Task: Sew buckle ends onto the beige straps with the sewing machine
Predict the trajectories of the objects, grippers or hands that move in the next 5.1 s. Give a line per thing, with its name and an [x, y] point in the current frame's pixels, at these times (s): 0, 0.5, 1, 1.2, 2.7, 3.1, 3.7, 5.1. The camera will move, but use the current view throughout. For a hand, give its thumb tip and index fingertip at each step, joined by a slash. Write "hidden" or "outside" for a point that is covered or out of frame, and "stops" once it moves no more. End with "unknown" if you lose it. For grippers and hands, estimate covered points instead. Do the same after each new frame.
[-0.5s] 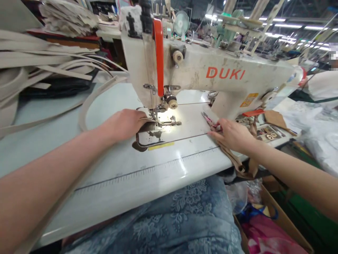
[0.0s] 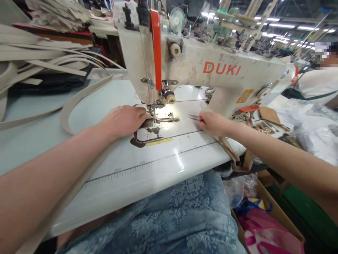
long beige strap: [108, 150] [116, 141] [120, 136] [122, 134] [129, 128] [130, 128] [119, 131] hidden
pink thread snips with tan ribbon: [198, 118] [160, 122] hidden hidden [154, 125] [152, 123] [150, 123] [208, 125]
left hand: [149, 115]/[141, 121] [148, 114]/[143, 121] [149, 111]/[147, 118] [149, 112]/[146, 118] [147, 113]/[143, 122] [147, 112]/[145, 121] [139, 114]/[133, 124] unknown
right hand: [200, 124]/[200, 123] [162, 121]/[168, 119] [159, 124]/[160, 124] [157, 125]/[159, 125] [150, 124]/[150, 121] [147, 124]/[147, 119] [147, 126]/[144, 123] [134, 169]/[140, 188]

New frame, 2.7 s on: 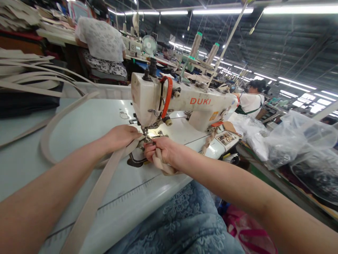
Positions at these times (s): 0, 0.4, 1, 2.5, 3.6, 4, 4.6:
long beige strap: [126, 150] [125, 151] [116, 155] hidden hidden outside outside
pink thread snips with tan ribbon: [149, 145] [148, 143] [145, 143] [193, 139] stops
left hand: [144, 134]/[138, 143] [143, 134]/[139, 142] [136, 136]/[129, 146] unknown
right hand: [147, 145]/[150, 142] [144, 145]/[147, 141] [143, 147]/[144, 145] [152, 184]/[155, 201] unknown

